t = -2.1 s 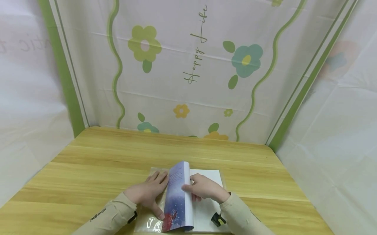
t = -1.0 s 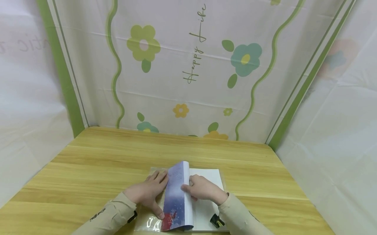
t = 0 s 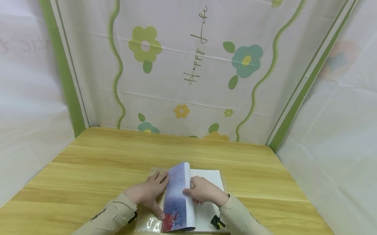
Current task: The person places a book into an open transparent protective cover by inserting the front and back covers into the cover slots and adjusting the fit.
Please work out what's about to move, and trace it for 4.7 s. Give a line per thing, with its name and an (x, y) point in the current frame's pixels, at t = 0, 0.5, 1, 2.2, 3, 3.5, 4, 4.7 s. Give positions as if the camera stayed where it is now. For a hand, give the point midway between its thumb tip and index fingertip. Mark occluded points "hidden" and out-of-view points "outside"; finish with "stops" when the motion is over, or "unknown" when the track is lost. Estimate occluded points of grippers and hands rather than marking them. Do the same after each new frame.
right hand: (185, 194) (186, 195) (186, 195) (182, 191) (180, 193) (182, 189) stops

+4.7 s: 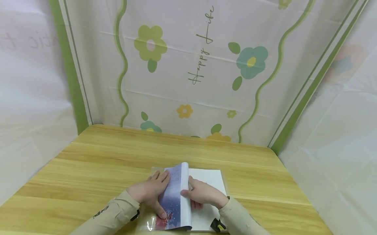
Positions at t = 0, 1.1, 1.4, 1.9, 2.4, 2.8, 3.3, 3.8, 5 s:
right hand: (181, 190) (184, 188) (183, 187) (181, 190) (183, 188) (184, 186) (183, 186) (184, 186) (183, 180)

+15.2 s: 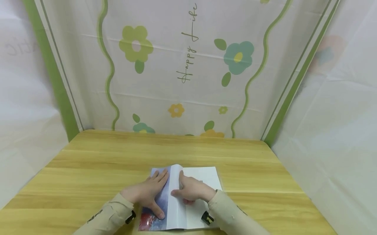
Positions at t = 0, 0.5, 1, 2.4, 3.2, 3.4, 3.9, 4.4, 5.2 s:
right hand: (176, 184) (176, 184) (177, 184) (176, 186) (175, 187) (175, 188) (186, 184) (202, 177) (206, 176)

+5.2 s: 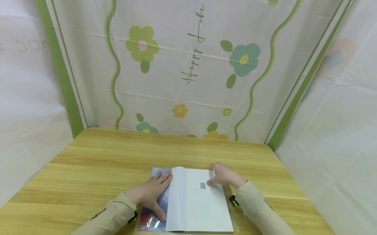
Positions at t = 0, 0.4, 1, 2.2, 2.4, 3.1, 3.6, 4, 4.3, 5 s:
right hand: (209, 178) (208, 178) (208, 176) (213, 173) (213, 173) (213, 175) (211, 174) stops

